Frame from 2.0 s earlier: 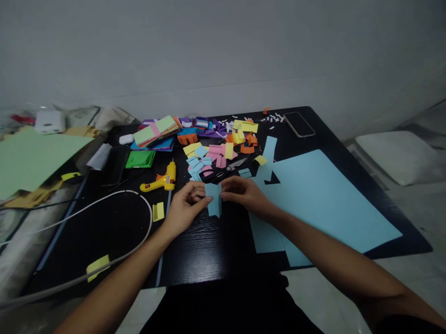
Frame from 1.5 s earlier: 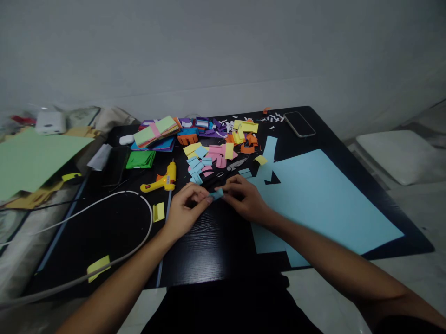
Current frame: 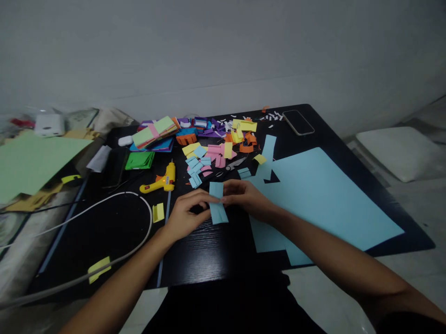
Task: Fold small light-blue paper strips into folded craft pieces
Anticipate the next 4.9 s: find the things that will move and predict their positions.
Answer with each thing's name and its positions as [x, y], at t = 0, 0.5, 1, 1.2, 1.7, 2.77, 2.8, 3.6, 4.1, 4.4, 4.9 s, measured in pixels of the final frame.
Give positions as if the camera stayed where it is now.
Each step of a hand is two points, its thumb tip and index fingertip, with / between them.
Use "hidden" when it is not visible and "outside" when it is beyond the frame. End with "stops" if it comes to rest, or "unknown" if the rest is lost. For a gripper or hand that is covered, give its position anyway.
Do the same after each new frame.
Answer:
left hand: [216, 208]/[220, 203] [215, 200]/[214, 205] [213, 200]/[213, 193] [213, 200]/[214, 195] [213, 199]/[214, 198] [212, 199]/[211, 196] [212, 199]/[212, 197] [213, 199]/[211, 204] [211, 198]/[211, 203] stops

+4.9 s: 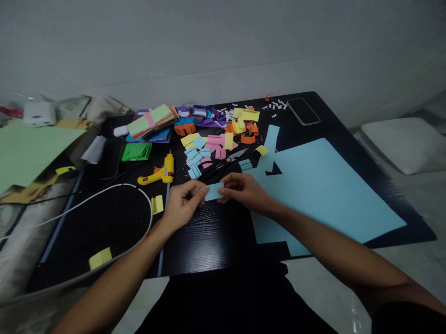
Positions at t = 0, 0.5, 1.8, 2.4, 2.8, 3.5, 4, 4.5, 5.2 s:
left hand: [210, 188]/[208, 196] [214, 186]/[209, 199] [211, 190]/[212, 189] [209, 187]/[211, 186] [209, 187]/[210, 186] [208, 187]/[209, 186] [208, 183]/[207, 184] [211, 185]/[209, 188] [213, 190]/[212, 190]
right hand: [216, 193]/[220, 187] [217, 189]/[223, 181] [217, 192]/[220, 186] [217, 192]/[222, 188] [219, 191]/[224, 188] [219, 190]/[228, 179] [217, 192]/[222, 187] [220, 183]/[222, 183] [216, 192]/[219, 195]

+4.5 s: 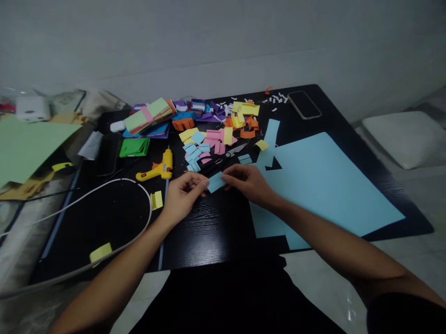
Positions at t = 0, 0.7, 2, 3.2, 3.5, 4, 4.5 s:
small light-blue paper strip: [215, 182] [213, 190] [217, 201] [216, 192] [215, 184] stops
left hand: [210, 180]/[208, 183] [212, 185]/[211, 186] [212, 190]/[211, 193] [211, 185]/[210, 183] [210, 183]/[206, 176] [213, 186]/[211, 179] [212, 185]/[212, 181]
right hand: [219, 178]/[221, 178] [215, 187]/[218, 190] [217, 192]/[219, 196] [217, 181]/[214, 184] [216, 184]/[221, 177] [216, 187]/[216, 179] [216, 185]/[215, 180]

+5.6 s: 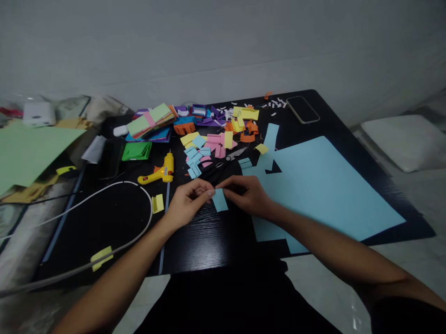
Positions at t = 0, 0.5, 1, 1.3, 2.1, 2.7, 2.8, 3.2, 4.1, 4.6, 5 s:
small light-blue paper strip: [220, 199] [219, 196] [218, 194] [217, 187] [214, 187] [216, 187] [216, 187] [215, 187] [216, 185] [216, 183] [217, 195]
left hand: [215, 190]/[213, 193] [213, 190]/[213, 190] [214, 189]/[212, 191] [213, 189]/[211, 191] [209, 184]/[209, 184] [210, 186]/[209, 184] [209, 185]/[209, 184] [207, 183]/[207, 185] [208, 184]/[205, 195] stops
right hand: [221, 191]/[215, 190] [217, 187]/[218, 189] [217, 188]/[218, 187] [217, 189]/[219, 184] [217, 187]/[219, 185] [219, 184]/[219, 184] [219, 184]/[219, 183] [218, 184]/[219, 184] [218, 182]/[220, 183] [217, 186]/[222, 182] [214, 204]/[215, 192]

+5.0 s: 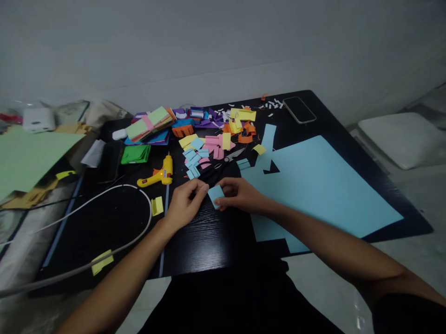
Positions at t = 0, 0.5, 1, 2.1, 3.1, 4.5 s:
left hand: [207, 186]/[205, 195] [206, 184]/[205, 192] [209, 192]/[210, 181] [212, 199]/[218, 180] [209, 191]/[212, 188] [210, 195]/[216, 192]
right hand: [213, 205]/[214, 193] [221, 192]/[212, 184] [220, 188]/[220, 186] [217, 190]/[214, 177] [214, 191]/[215, 190] [215, 190]/[214, 191]

